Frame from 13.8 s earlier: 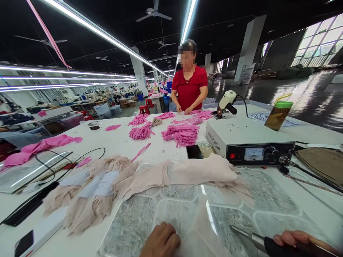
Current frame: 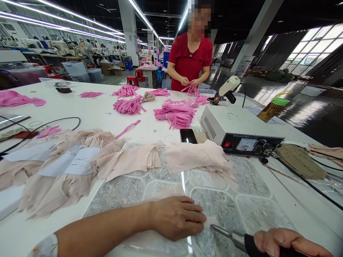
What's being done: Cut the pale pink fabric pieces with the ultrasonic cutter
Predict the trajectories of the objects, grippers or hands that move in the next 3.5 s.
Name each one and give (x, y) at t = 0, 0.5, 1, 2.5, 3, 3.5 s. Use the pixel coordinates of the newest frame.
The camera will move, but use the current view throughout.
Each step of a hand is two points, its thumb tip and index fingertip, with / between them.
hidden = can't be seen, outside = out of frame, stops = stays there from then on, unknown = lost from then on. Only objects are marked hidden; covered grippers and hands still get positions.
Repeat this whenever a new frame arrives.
pale pink fabric piece: (169, 218) (164, 234) (177, 223) (187, 216) (185, 216) (184, 214)
left hand: (199, 231)/(199, 230) (198, 220)/(201, 216) (186, 239)/(190, 235) (203, 225)/(199, 219) (201, 222)/(195, 218) (200, 225)/(194, 216)

